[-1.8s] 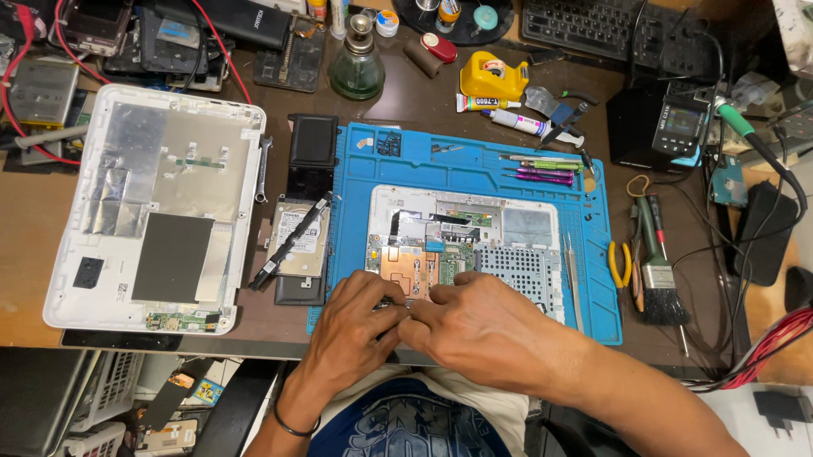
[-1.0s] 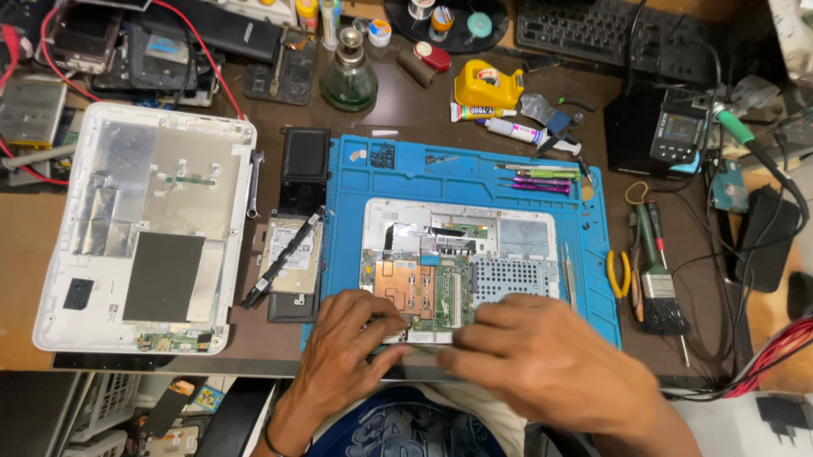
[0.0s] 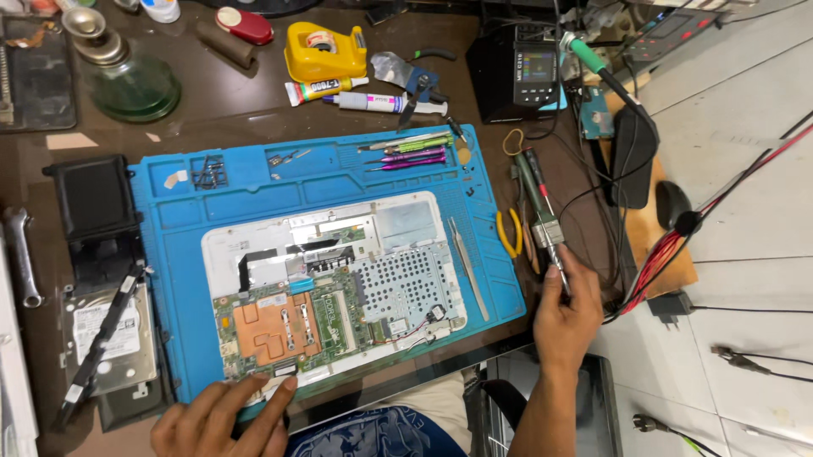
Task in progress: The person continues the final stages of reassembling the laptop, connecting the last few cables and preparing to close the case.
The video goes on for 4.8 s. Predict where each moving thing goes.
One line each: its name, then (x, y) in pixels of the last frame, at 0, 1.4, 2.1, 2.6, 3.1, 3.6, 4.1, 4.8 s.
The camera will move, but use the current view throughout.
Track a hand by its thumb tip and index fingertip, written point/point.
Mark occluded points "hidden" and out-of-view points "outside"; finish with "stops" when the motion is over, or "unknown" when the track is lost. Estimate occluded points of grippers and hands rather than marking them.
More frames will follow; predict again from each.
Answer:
long black plastic strip with white labels: (102, 340) (102, 340) (102, 340) (102, 340) (102, 340) (102, 340) (106, 321) (113, 321)
silver metal tweezers: (467, 268) (467, 268) (491, 244) (486, 260) stops
slim silver screwdriver: (556, 260) (500, 198) stops
left hand: (281, 416)/(293, 382) (216, 358)/(216, 335) (211, 377)/(216, 345) (227, 364)/(218, 332) outside/(323, 410) (408, 428)/(393, 441) (113, 367)/(84, 349) (81, 369)/(75, 342)
right hand: (557, 271)/(560, 250) (478, 268)/(486, 263) (494, 265)/(503, 253) (460, 279)/(458, 266) (459, 278)/(454, 269) (455, 277)/(452, 274) (459, 281)/(454, 278) (458, 284)/(454, 279)

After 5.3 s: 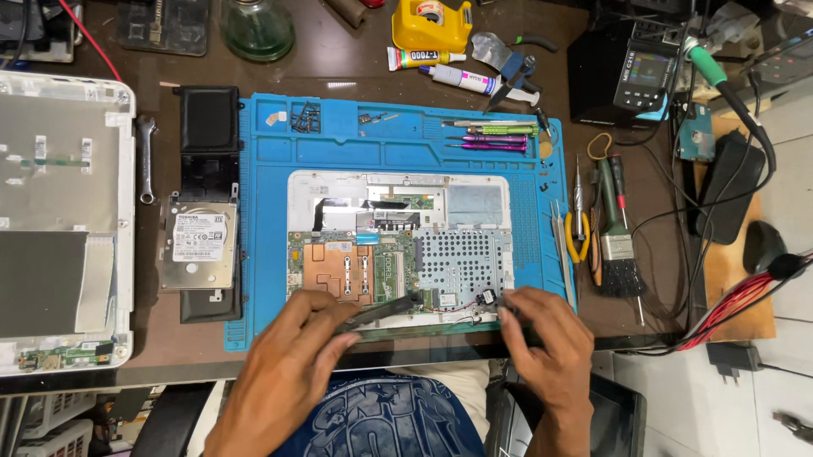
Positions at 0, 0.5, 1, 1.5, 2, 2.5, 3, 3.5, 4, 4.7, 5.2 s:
long black plastic strip with white labels: (368, 316) (387, 328) (394, 329) (372, 325) (379, 315) (375, 382) (375, 369) (304, 338) (328, 243) (323, 251) (322, 264)
silver metal tweezers: (563, 254) (563, 254) (563, 254) (563, 254) (563, 254) (563, 254) (563, 254) (563, 254) (551, 251) (460, 384) (439, 340)
left hand: (351, 340)/(357, 301) (368, 340)/(378, 314) (374, 345)/(384, 316) (375, 333)/(381, 315) (387, 334)/(384, 325) (326, 389)/(319, 372) (328, 387)/(324, 375) (260, 363)/(246, 350) (280, 300)/(258, 290) (251, 290)/(253, 281) (243, 278)/(265, 293)
right hand: (503, 312)/(505, 298) (482, 331)/(478, 322) (489, 332)/(478, 330) (476, 341)/(469, 321) (406, 369)/(415, 336) (427, 393)/(422, 367) (425, 370)/(425, 351) (595, 276)/(598, 266) (563, 271)/(572, 268) (500, 440)/(507, 405) (454, 345)/(456, 323)

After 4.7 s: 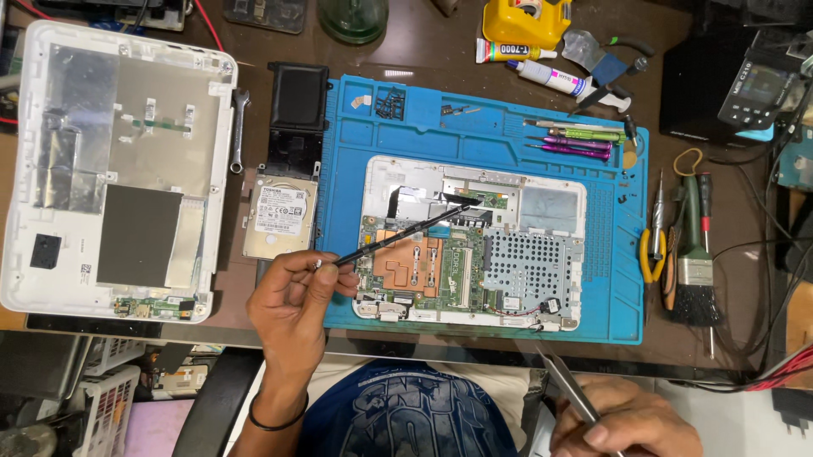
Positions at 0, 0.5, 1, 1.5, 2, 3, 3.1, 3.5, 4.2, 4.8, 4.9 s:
long black plastic strip with white labels: (391, 239) (385, 253) (385, 253) (384, 254) (386, 252) (385, 277) (408, 286) (454, 324) (472, 318) stops
silver metal tweezers: (574, 396) (543, 339) (515, 361) (500, 340) (497, 335) (448, 389) (541, 392) (588, 361) (599, 350) stops
left hand: (330, 269)/(330, 260) (324, 256)/(340, 273) (325, 259)/(340, 272) (318, 263)/(333, 271) (319, 262)/(334, 270) (306, 283)/(322, 274) (337, 304)/(346, 289) (416, 345)/(422, 329) (429, 339)/(437, 319) (434, 333)/(435, 323) (434, 333)/(434, 324)
right hand: (575, 455)/(587, 421) (523, 350)/(526, 328) (474, 352)/(478, 340) (461, 336)/(468, 324) (456, 332)/(462, 321) (415, 387)/(417, 373) (515, 382)/(496, 385) (556, 344)/(548, 329) (572, 338)/(565, 322) stops

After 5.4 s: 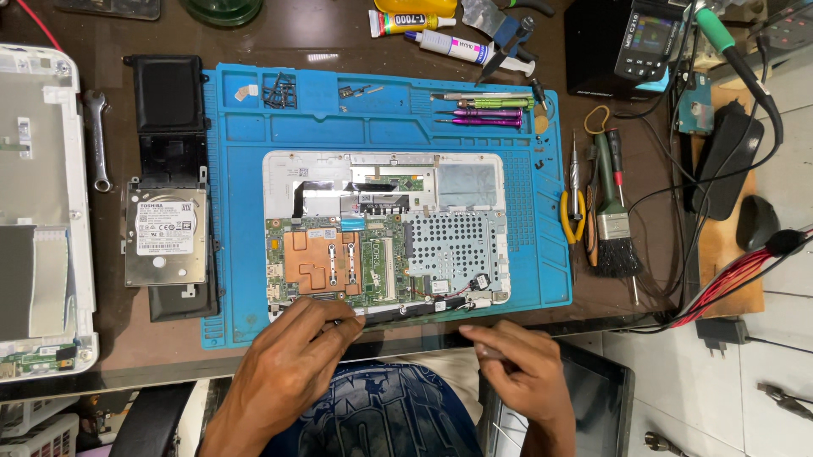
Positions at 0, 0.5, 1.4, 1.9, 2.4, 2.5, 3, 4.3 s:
silver metal tweezers: (493, 354) (471, 345) (460, 336) stops
left hand: (355, 336)/(355, 327) (346, 334)/(357, 324) (321, 331)/(357, 311) (324, 342)/(319, 334) (323, 334)/(323, 327) (324, 326)/(325, 319) (333, 311)/(332, 311) (332, 311)/(335, 308)
right hand: (487, 346)/(466, 326) (491, 337)/(467, 307) (481, 333)/(460, 305) stops

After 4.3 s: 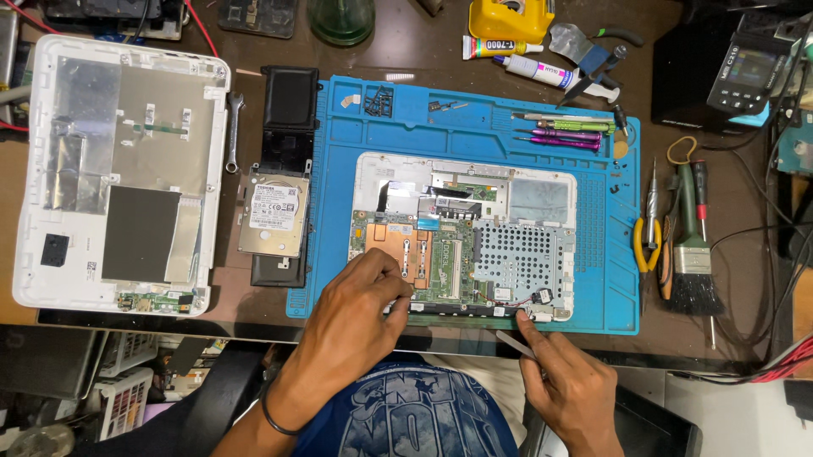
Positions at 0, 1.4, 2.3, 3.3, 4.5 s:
long black plastic strip with white labels: (460, 310) (460, 309) (472, 308) stops
silver metal tweezers: (516, 344) (514, 345) (568, 365) (607, 334) (544, 338)
left hand: (402, 299)/(405, 297) (394, 295)/(397, 299) (428, 314)/(434, 300) (467, 297)/(477, 290) (468, 300)/(468, 299)
right hand: (538, 347)/(519, 314) (532, 348)/(518, 314) (554, 351)/(550, 319) (557, 326)/(572, 316) (498, 325)/(501, 324)

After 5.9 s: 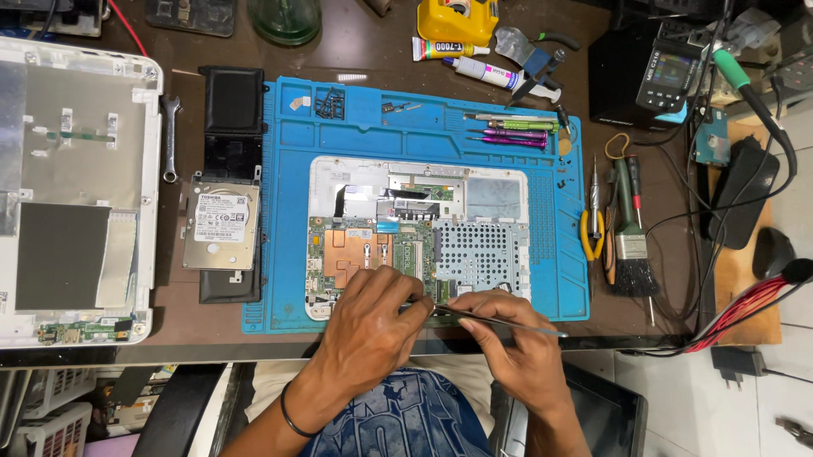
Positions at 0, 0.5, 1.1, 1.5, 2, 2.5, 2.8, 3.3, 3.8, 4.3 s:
long black plastic strip with white labels: (438, 312) (436, 310) (432, 309) (434, 308) (435, 309) (435, 310) (435, 308) (431, 307) (448, 308) (465, 307)
silver metal tweezers: (502, 322) (506, 339) (494, 329) (491, 304) (490, 290) (488, 278) (485, 274) (476, 323) (619, 293) (579, 331)
left hand: (419, 306)/(424, 302) (420, 302)/(423, 304) (415, 315)/(420, 306) (416, 318)/(424, 305) (415, 316)/(421, 305) (417, 318)/(420, 306) (414, 316)/(420, 306) (411, 315)/(421, 305) (435, 318)/(437, 308) (454, 308)/(459, 301)
right hand: (465, 321)/(477, 318) (463, 326)/(472, 330) (460, 323)/(465, 316) (462, 307)/(460, 297) (461, 301)/(463, 292) (459, 296)/(468, 285) (458, 293)/(462, 284) (455, 312)/(450, 317) (578, 308)/(589, 291) (542, 330)/(554, 322)

